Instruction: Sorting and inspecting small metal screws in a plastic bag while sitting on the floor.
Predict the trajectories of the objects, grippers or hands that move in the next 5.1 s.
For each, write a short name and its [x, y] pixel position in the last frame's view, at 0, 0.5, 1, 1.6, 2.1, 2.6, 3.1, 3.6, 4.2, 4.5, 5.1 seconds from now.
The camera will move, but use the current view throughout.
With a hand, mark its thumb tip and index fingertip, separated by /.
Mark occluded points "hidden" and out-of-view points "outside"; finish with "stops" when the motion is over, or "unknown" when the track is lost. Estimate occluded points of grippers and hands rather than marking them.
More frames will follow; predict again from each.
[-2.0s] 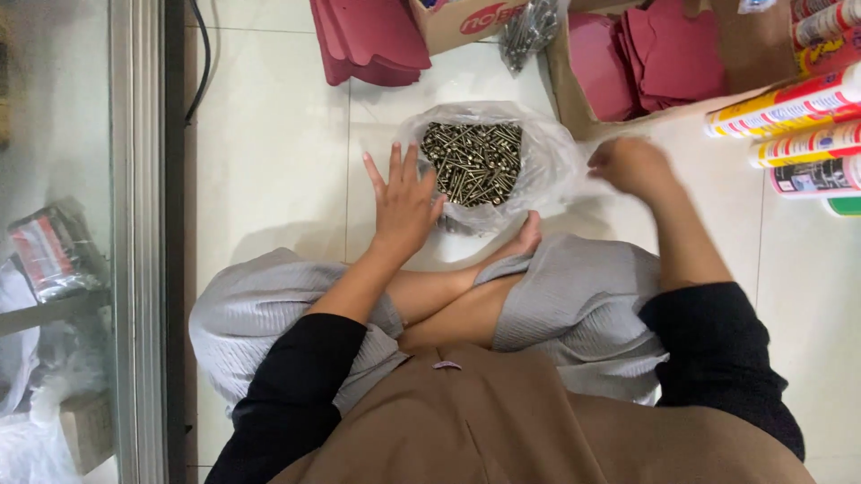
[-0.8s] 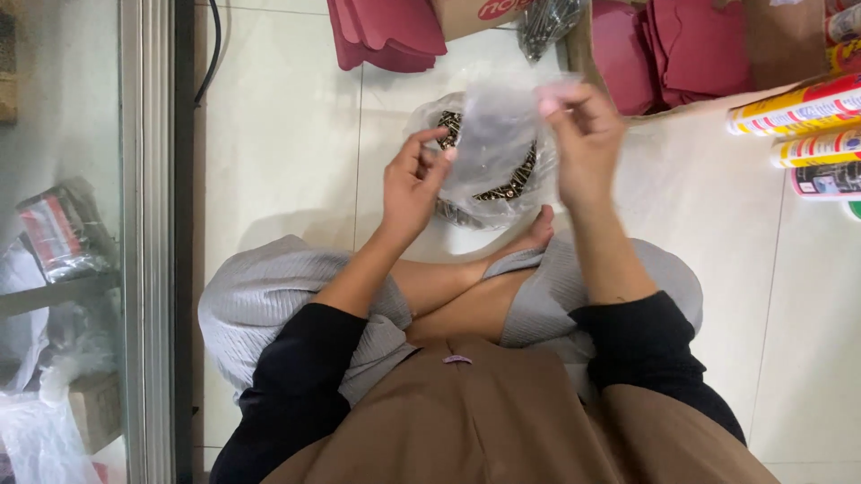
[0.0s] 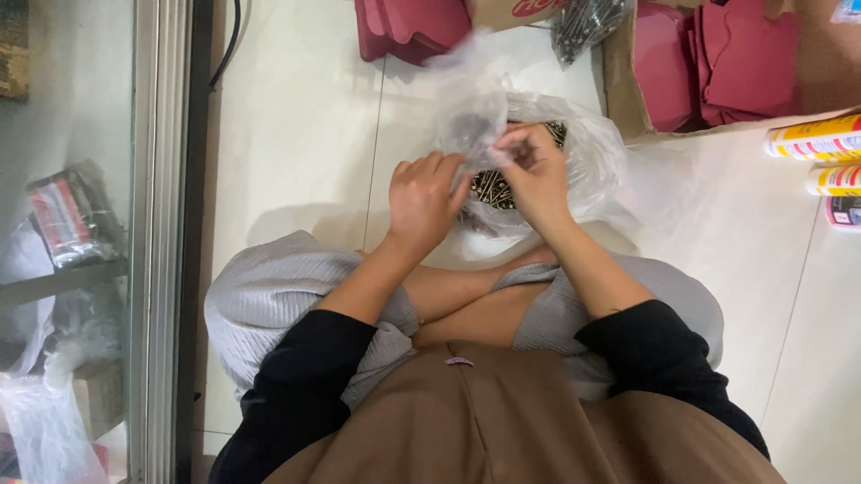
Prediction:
small clear plastic bag: [465, 114] [458, 130] [460, 131] [453, 174] stops
brass-colored screw: hidden hidden hidden hidden hidden [517, 154] [478, 146] hidden hidden hidden hidden
left hand: [471, 174]/[461, 160] [447, 164]/[444, 165] [447, 171]/[450, 169] [426, 171]/[438, 159] [424, 168]/[429, 165] [434, 163]/[442, 156] [431, 156]/[442, 156] [435, 155]/[444, 157] [433, 155]/[444, 157] [431, 155]/[438, 155] [438, 152]/[445, 154]
right hand: [491, 149]/[503, 143] [470, 166]/[472, 149] [495, 141]/[488, 130] [461, 158]/[466, 126] [488, 164]/[485, 155] [517, 143]/[512, 146] [486, 150]/[478, 137] [469, 161]/[465, 155] [499, 197]/[504, 182] [526, 177]/[519, 168] [458, 166]/[450, 137]

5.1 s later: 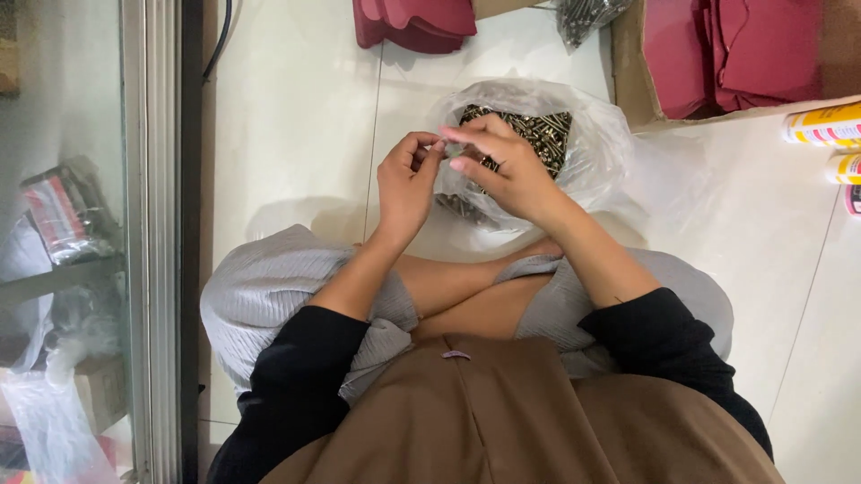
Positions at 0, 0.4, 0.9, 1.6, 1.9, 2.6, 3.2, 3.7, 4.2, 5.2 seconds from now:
right hand: [456, 159]/[447, 129] [492, 154]/[492, 144] [486, 140]/[494, 132] [505, 138]/[500, 135] [498, 144]/[496, 141] [497, 118]/[502, 103] [490, 160]/[496, 142] [507, 126]/[505, 118] [513, 120]/[514, 113] [519, 112]/[522, 116]

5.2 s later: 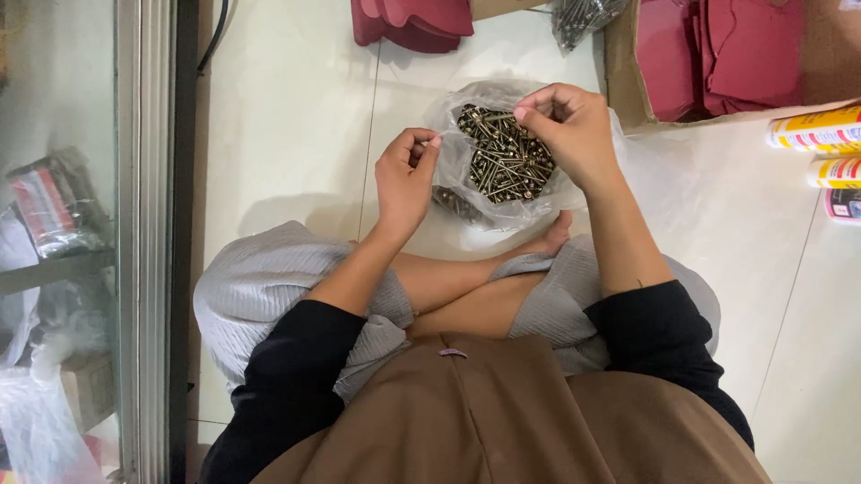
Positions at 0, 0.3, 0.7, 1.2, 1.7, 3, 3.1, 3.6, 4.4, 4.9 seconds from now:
brass-colored screw: [518, 118] [481, 140] hidden hidden hidden hidden hidden hidden hidden hidden
right hand: [516, 109]/[518, 114] [485, 138]/[482, 117] [495, 166]/[502, 156] [502, 138]/[497, 128] [490, 137]/[478, 120] [467, 147]/[466, 128] [482, 128]/[484, 108] [489, 155]/[480, 150] [481, 137]/[484, 133] [496, 110]/[511, 122]

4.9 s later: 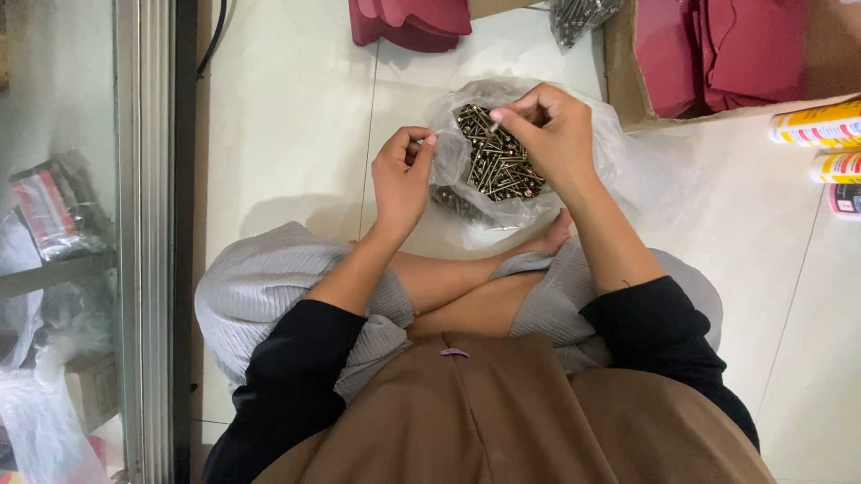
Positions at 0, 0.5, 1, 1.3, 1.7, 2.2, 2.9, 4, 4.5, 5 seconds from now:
right hand: [494, 109]/[509, 121] [515, 143]/[516, 138] [532, 156]/[533, 151] [511, 121]/[516, 116] [465, 151]/[466, 133] [526, 164]/[522, 161] [467, 154]/[470, 130] [522, 129]/[532, 129] [500, 143]/[498, 141] [489, 149]/[487, 150]

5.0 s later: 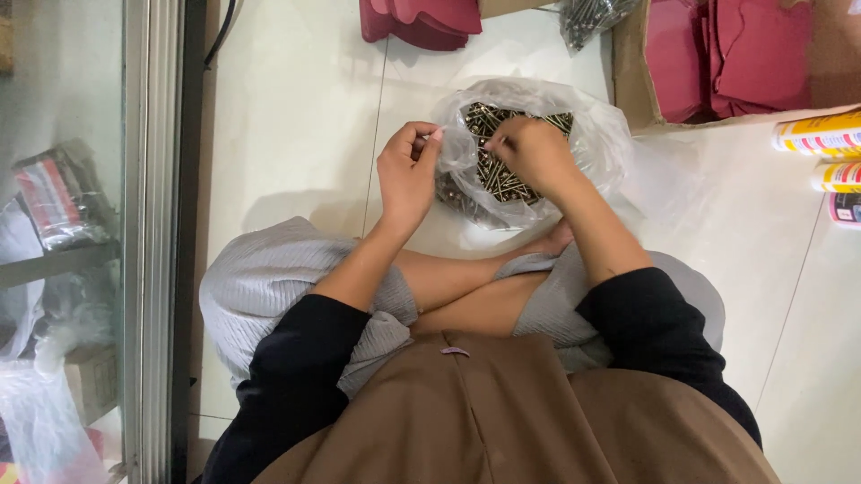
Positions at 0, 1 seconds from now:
right hand: [497, 146]/[495, 147] [485, 161]/[496, 145]

